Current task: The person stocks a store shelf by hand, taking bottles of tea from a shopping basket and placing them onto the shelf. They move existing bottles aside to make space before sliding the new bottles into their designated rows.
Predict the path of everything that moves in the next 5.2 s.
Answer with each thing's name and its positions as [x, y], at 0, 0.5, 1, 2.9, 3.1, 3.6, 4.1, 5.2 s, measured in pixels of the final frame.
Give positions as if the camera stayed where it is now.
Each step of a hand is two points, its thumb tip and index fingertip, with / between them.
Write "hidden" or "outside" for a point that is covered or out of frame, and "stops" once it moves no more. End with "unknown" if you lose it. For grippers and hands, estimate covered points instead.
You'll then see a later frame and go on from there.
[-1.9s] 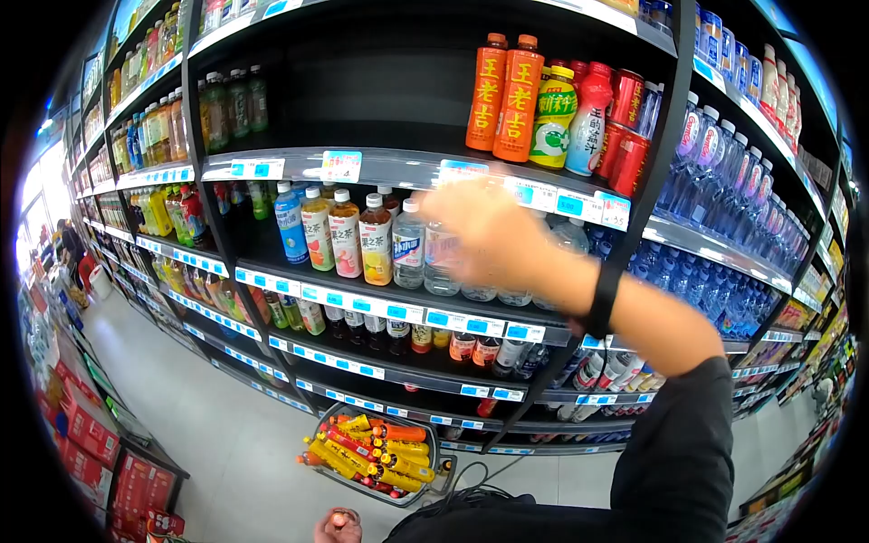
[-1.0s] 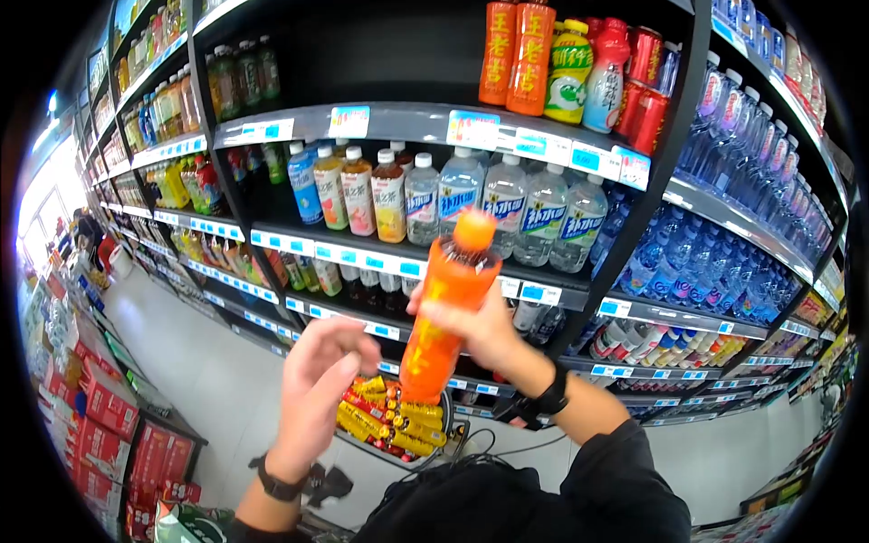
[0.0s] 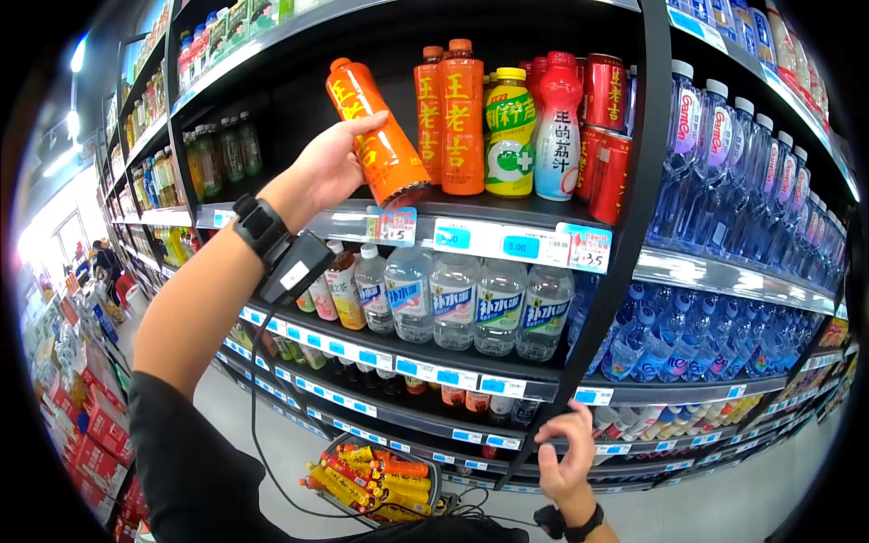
orange tea bottle: [379, 136] [414, 124] [421, 126] hidden hidden hidden hidden hidden
left hand: [384, 108]/[385, 117] [425, 122]/[420, 120] [440, 129]/[432, 114] unknown
right hand: [539, 442]/[548, 425] [568, 444]/[569, 439] [553, 444]/[551, 441] unknown

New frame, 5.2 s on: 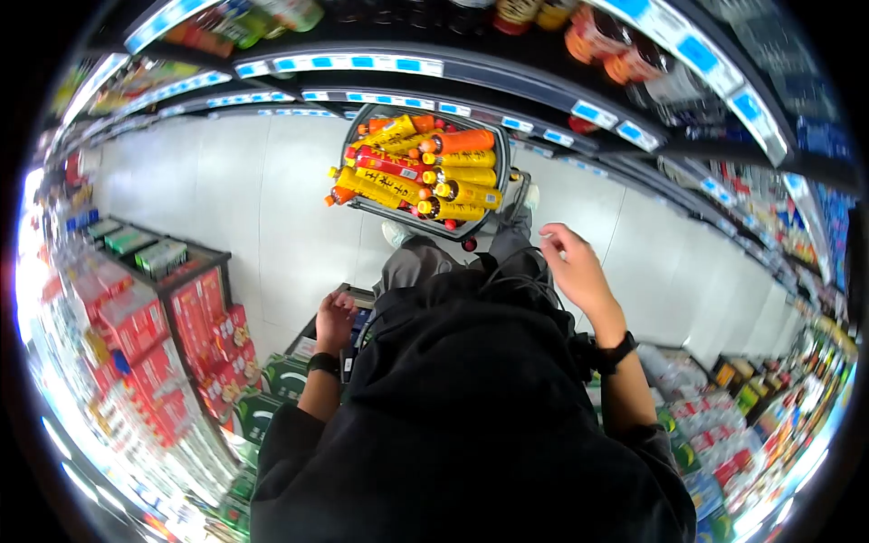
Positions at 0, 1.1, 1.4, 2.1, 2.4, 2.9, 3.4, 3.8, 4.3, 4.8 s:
orange tea bottle: [459, 141] [446, 143] [444, 140] [400, 151] [390, 71] hidden hidden hidden hidden hidden
left hand: [331, 289]/[339, 288] [349, 391]/[354, 386] [350, 396]/[355, 392] [373, 219]/[328, 169] [431, 207]/[324, 92] unknown
right hand: [545, 239]/[545, 231] [436, 154]/[430, 136] [435, 149]/[428, 134] [394, 157]/[383, 70] unknown

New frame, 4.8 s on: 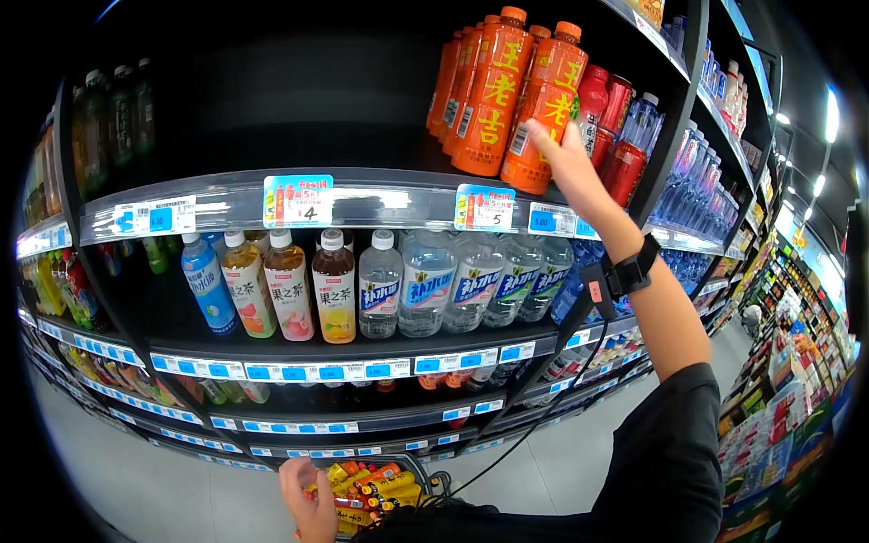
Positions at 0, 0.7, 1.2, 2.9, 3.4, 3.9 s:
orange tea bottle: [493, 98] [493, 98] [494, 74] hidden hidden hidden
left hand: [321, 476]/[308, 458] [321, 483]/[308, 468] [318, 488]/[308, 475] [294, 490]/[290, 485] unknown
right hand: [534, 115]/[536, 111] [522, 129]/[542, 110] [438, 136]/[440, 129] [417, 200]/[427, 171] unknown

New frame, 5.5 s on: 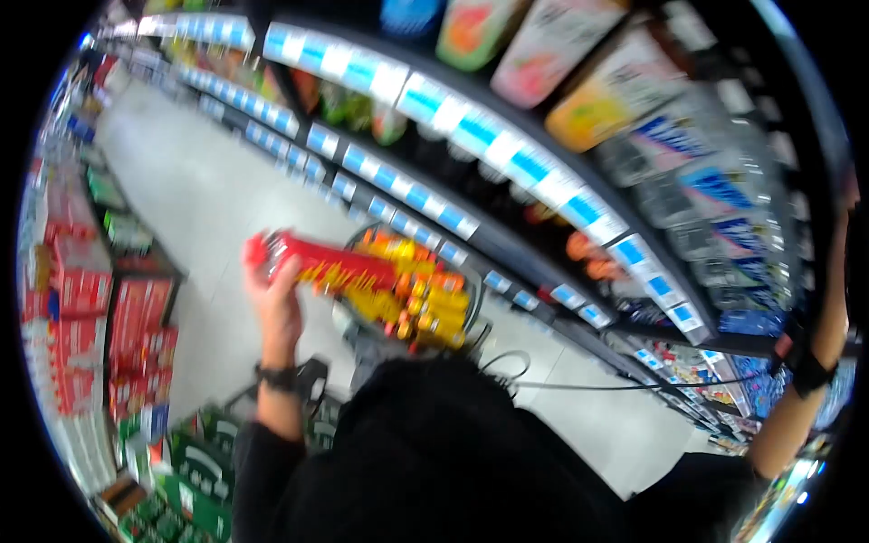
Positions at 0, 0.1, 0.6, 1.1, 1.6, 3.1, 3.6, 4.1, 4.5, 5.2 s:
red tea bottle: [326, 263] [287, 267] hidden hidden hidden hidden hidden hidden hidden hidden
left hand: [271, 251]/[250, 216] [216, 250]/[212, 191] unknown

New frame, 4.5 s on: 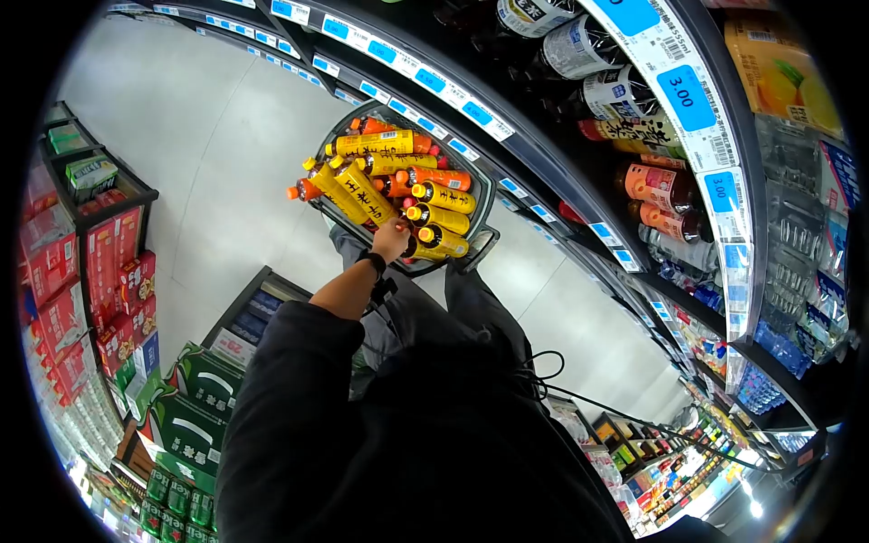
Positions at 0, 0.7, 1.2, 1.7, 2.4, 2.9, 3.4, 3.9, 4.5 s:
orange tea bottle: [437, 178] [437, 178] [438, 177] [439, 175] [428, 157] [280, 221] hidden hidden hidden
left hand: [408, 225]/[404, 222] [409, 235]/[406, 232] [407, 172]/[402, 171] [421, 165]/[409, 163] [429, 160]/[418, 151] [213, 237]/[194, 232] unknown

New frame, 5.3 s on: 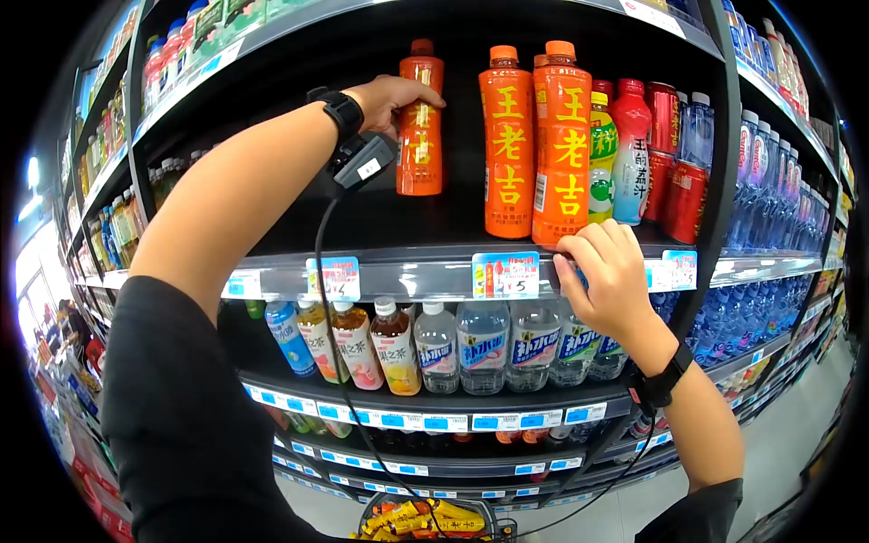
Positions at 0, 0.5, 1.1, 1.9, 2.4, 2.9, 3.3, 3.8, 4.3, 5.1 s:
orange tea bottle: [421, 122] [461, 137] [469, 135] [469, 132] [468, 121] stops
yellow tea bottle: [391, 540] [391, 540] [391, 540] [391, 540] [391, 540] [391, 540] [391, 540] [391, 540] [391, 539] [375, 520]
left hand: [443, 102]/[426, 99] [476, 124]/[460, 117] [484, 150]/[465, 142] [485, 154]/[483, 150] [479, 128]/[479, 131] [271, 414]/[277, 406] outside outside outside outside
right hand: [562, 258]/[567, 248] [552, 269]/[560, 254] [550, 270]/[560, 256] [552, 273]/[560, 257] [552, 267]/[560, 255] [575, 311]/[572, 303] [412, 513]/[409, 511] [404, 539]/[408, 536] outside/[388, 530] [368, 530]/[373, 509]

